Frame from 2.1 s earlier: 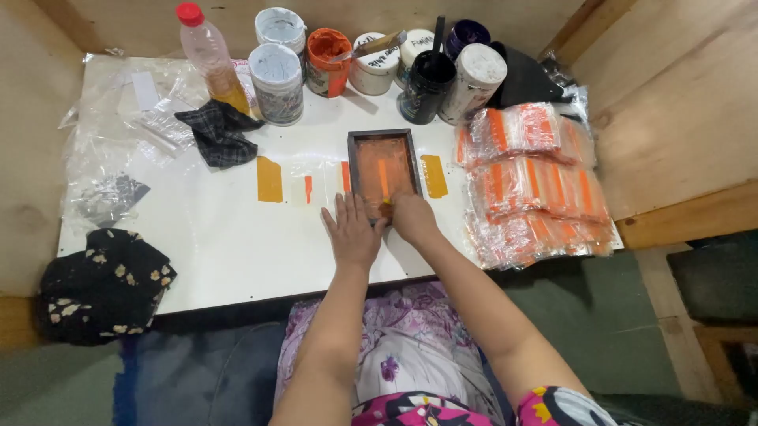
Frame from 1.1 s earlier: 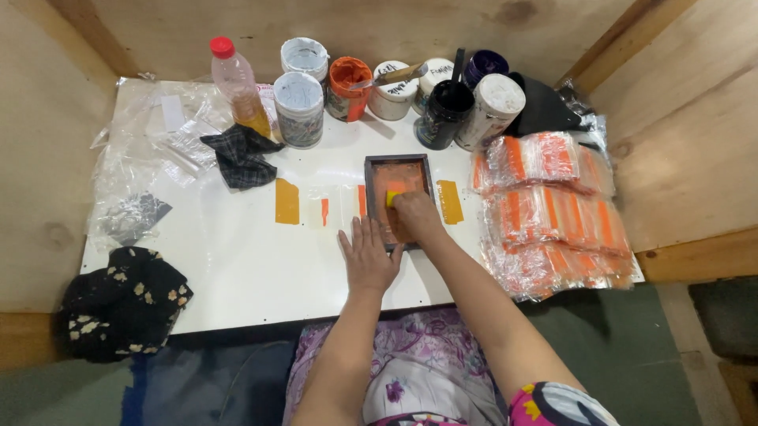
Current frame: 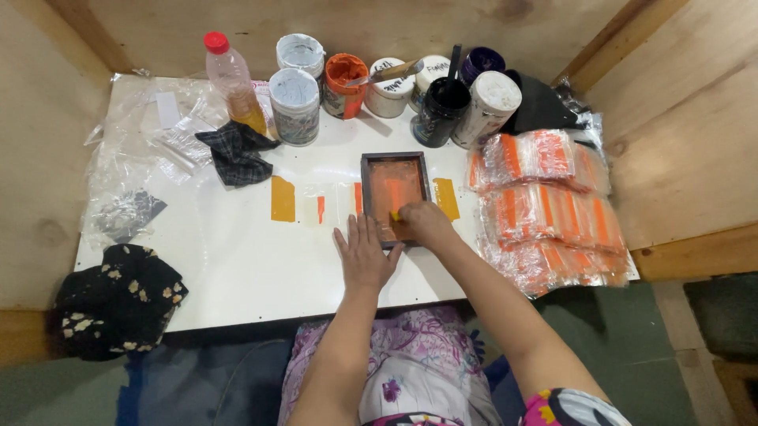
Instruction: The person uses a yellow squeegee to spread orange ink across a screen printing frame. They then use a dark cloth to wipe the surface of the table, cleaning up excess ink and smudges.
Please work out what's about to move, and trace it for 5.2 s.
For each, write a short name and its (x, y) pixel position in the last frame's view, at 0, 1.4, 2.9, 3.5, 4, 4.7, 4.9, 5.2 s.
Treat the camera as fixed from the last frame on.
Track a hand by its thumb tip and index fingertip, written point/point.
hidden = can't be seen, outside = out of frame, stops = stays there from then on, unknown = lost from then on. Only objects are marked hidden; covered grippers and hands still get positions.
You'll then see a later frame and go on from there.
yellow squeegee: (397, 217) (395, 230) (389, 179) (392, 225) (412, 227) (408, 236) stops
left hand: (404, 244)/(370, 219) (401, 245)/(371, 219) (403, 246)/(370, 220) (402, 247)/(370, 219) (408, 246)/(372, 214) (368, 247)/(351, 215) (353, 247)/(347, 215) (351, 243)/(347, 219)
right hand: (397, 229)/(402, 220) (403, 237)/(404, 234) (401, 179)/(395, 180) (397, 233)/(396, 228) (417, 230)/(415, 230) (431, 223)/(439, 219) (428, 228)/(435, 222) (430, 227)/(433, 224)

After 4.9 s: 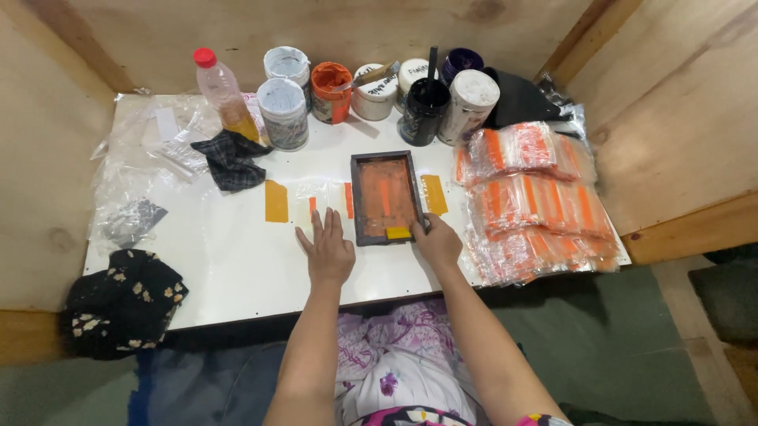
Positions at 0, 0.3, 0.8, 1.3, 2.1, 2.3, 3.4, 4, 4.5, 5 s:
yellow squeegee: (398, 233) (398, 233) (401, 229) (446, 217) (435, 226) (423, 225) (424, 224) (424, 223) (422, 222) (418, 222)
dark screen printing frame: (386, 198) (384, 197) (386, 194) (420, 178) (410, 191) (399, 191) stops
clear plastic strip with orange stripes: (348, 202) (348, 202) (348, 202) (348, 199) (332, 206) stops
left hand: (343, 244)/(337, 214) (341, 240)/(337, 217) (341, 236)/(334, 217) (340, 237)/(333, 218) (340, 236)/(328, 217) (346, 235)/(335, 220) (399, 247)/(392, 233) (399, 247)/(391, 230) (398, 246)/(390, 230) (390, 246)/(390, 231)
right hand: (416, 223)/(423, 218) (418, 222)/(422, 220) (420, 221)/(423, 221) (451, 212)/(447, 213) (445, 217)/(446, 215) (436, 211)/(437, 212) stops

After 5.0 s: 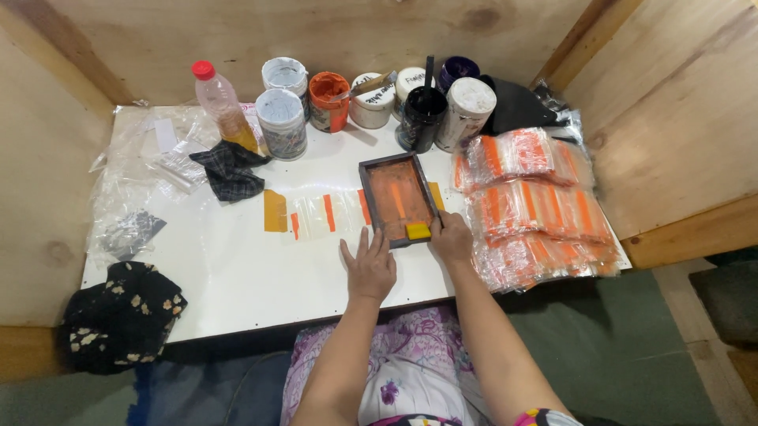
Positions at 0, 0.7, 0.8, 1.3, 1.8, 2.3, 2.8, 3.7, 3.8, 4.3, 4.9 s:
wooden-handled palette knife: (364, 86) (364, 86) (364, 86) (364, 86) (364, 86) (364, 93) (353, 93) (377, 94) (380, 101) (374, 127) (383, 141)
right hand: (436, 218)/(439, 216) (429, 235)/(425, 234) (434, 229)/(430, 228) (436, 231)/(435, 226) (405, 146)/(412, 133) (375, 85)/(390, 79) (359, 100)/(359, 83) (405, 103)/(413, 87) (410, 110)/(418, 95) (390, 143)/(402, 147) (400, 163)/(399, 167)

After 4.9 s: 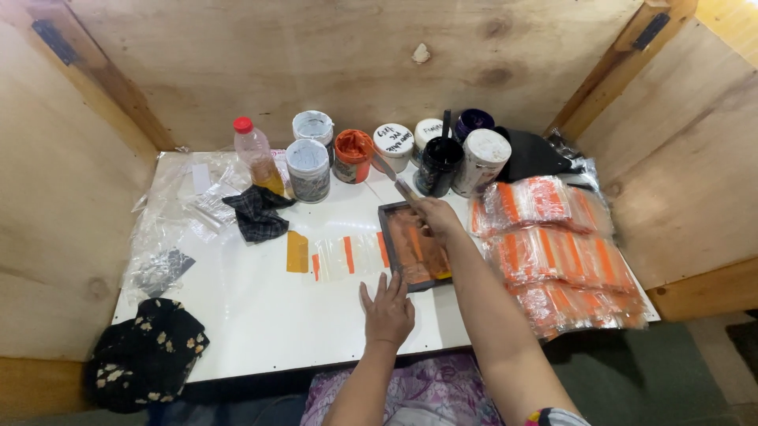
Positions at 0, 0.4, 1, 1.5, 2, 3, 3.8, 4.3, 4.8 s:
wooden-handled palette knife: (398, 183) (393, 176) (442, 210) (462, 253) (453, 247) (468, 244) (409, 183) (390, 151) (386, 147)
right hand: (414, 203)/(413, 207) (417, 201)/(413, 199) (470, 236)/(471, 235) (486, 275)/(488, 266) (480, 269)/(474, 263) (485, 277)/(492, 264) (436, 210)/(438, 211) (418, 153)/(428, 140) (380, 167)/(418, 121)

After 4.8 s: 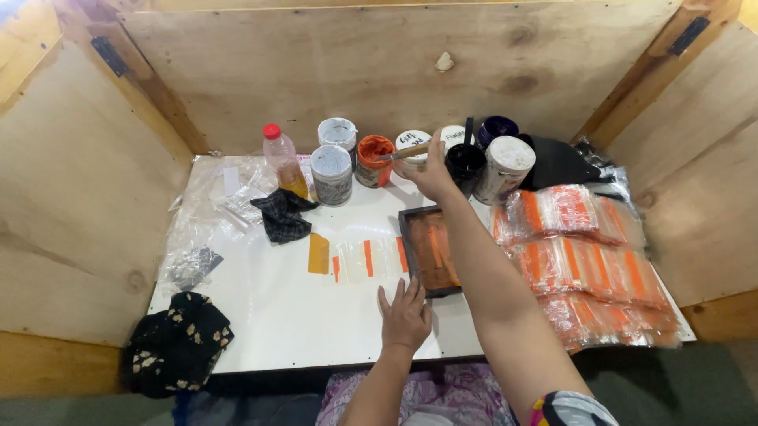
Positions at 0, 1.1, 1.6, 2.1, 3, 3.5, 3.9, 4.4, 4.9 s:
yellow squeegee: hidden (467, 282) (466, 286) (466, 284) (466, 283) (466, 277) (451, 220) stops
right hand: (399, 173)/(439, 128) (461, 294)/(469, 271) (467, 296)/(471, 282) (470, 291)/(471, 279) (471, 290)/(472, 279) (470, 283)/(471, 275) (455, 222)/(450, 213) (461, 224)/(454, 216) (459, 227)/(455, 218)

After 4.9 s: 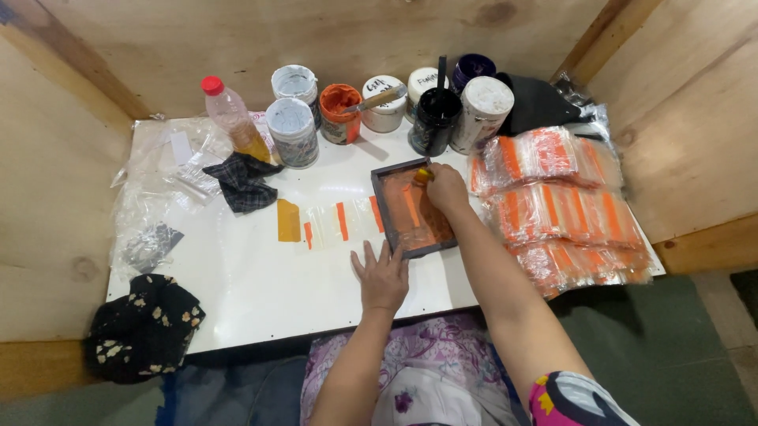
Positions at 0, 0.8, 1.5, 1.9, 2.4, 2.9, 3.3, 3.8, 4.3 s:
yellow squeegee: (423, 176) (416, 177) (410, 180) (403, 196) (411, 218) (419, 237) (420, 193) (410, 188) (416, 217)
left hand: (406, 261)/(402, 247) (403, 245)/(389, 196) (386, 226)/(386, 207) (382, 228)/(385, 234) (382, 256)/(388, 224) (389, 252)/(393, 217) (398, 260)/(392, 216) (388, 246)/(392, 218) (400, 262)/(391, 219)
right hand: (433, 180)/(429, 170) (425, 181)/(419, 178) (418, 180)/(413, 184) (413, 192)/(409, 199) (425, 228)/(418, 225) (431, 242)/(423, 237) (421, 200)/(419, 192) (419, 187)/(409, 183) (422, 227)/(419, 222)

